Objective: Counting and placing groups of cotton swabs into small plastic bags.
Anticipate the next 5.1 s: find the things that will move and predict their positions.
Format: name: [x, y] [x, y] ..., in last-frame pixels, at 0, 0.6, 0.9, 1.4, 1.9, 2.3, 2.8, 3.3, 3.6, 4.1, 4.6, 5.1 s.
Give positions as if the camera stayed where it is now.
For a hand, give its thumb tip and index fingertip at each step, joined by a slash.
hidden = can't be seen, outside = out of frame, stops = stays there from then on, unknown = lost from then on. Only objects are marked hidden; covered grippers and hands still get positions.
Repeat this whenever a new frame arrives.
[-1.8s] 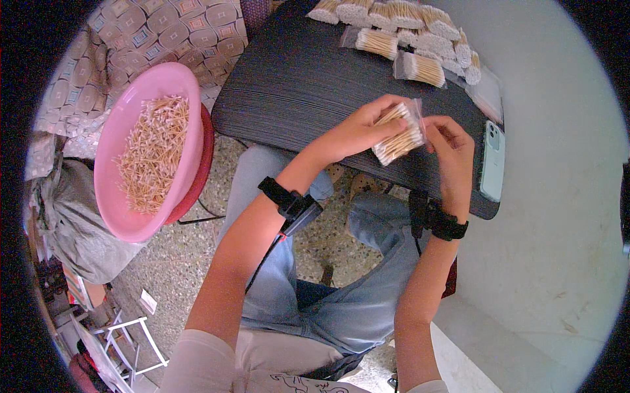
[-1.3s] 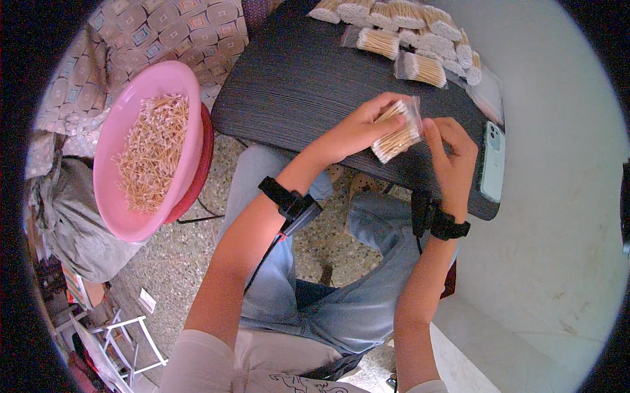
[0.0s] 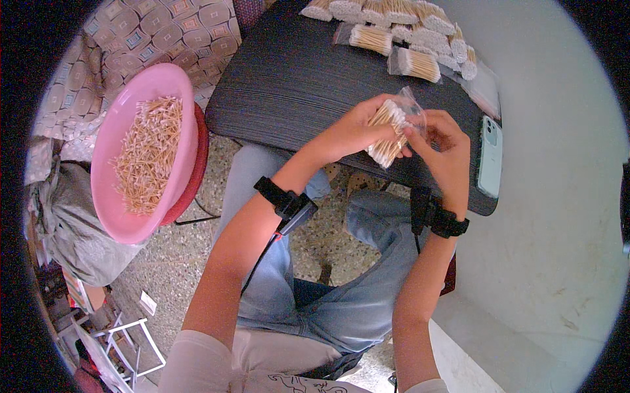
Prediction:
clear zip bag of cotton swabs: [393, 129] [392, 130] [390, 129] [390, 130] [391, 129] [393, 127] [397, 121] [396, 122] [395, 124] [398, 125] [399, 111] [396, 104]
left hand: [403, 131]/[412, 107] [400, 136]/[409, 100] [403, 136]/[409, 101] [397, 136]/[412, 106] [395, 137]/[413, 108] [393, 134]/[412, 103] [405, 121]/[406, 98] [406, 124]/[404, 88] [403, 131]/[404, 94] [406, 135]/[407, 104] [405, 130]/[405, 99] [395, 111]/[381, 70]
right hand: [409, 131]/[413, 123] [404, 132]/[411, 122] [398, 130]/[404, 122] [407, 127]/[408, 116] [403, 131]/[410, 118] [407, 126]/[414, 119] [419, 118]/[420, 116] [418, 118]/[415, 116] [410, 129]/[414, 117] [411, 128]/[412, 123] [415, 119]/[416, 110] [404, 120]/[409, 108]

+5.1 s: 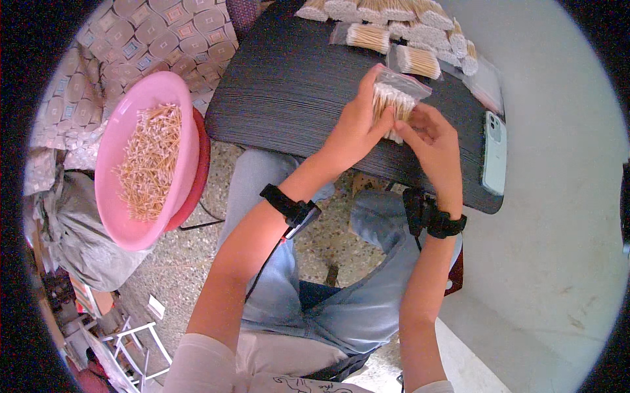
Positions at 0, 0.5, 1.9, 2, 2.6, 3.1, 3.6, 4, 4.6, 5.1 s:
clear zip bag of cotton swabs: [396, 102] [395, 104] [388, 112] [389, 112] [387, 111] [389, 113] [389, 110] [396, 107] [403, 110] [391, 110]
left hand: [395, 110]/[379, 68] [400, 115]/[386, 71] [390, 104]/[391, 101] [392, 101]/[395, 102] [383, 91]/[398, 93] [386, 88]/[392, 92] [382, 90]/[389, 88] [389, 95]/[392, 87] [256, 104]/[263, 87] [184, 141]/[189, 113]
right hand: [404, 119]/[409, 106] [399, 122]/[407, 113] [402, 112]/[406, 114] [403, 110]/[406, 115] [406, 104]/[400, 104] [420, 100]/[419, 94] [409, 107]/[408, 99] [415, 102]/[411, 103] [426, 106]/[426, 109] [415, 106]/[419, 113]

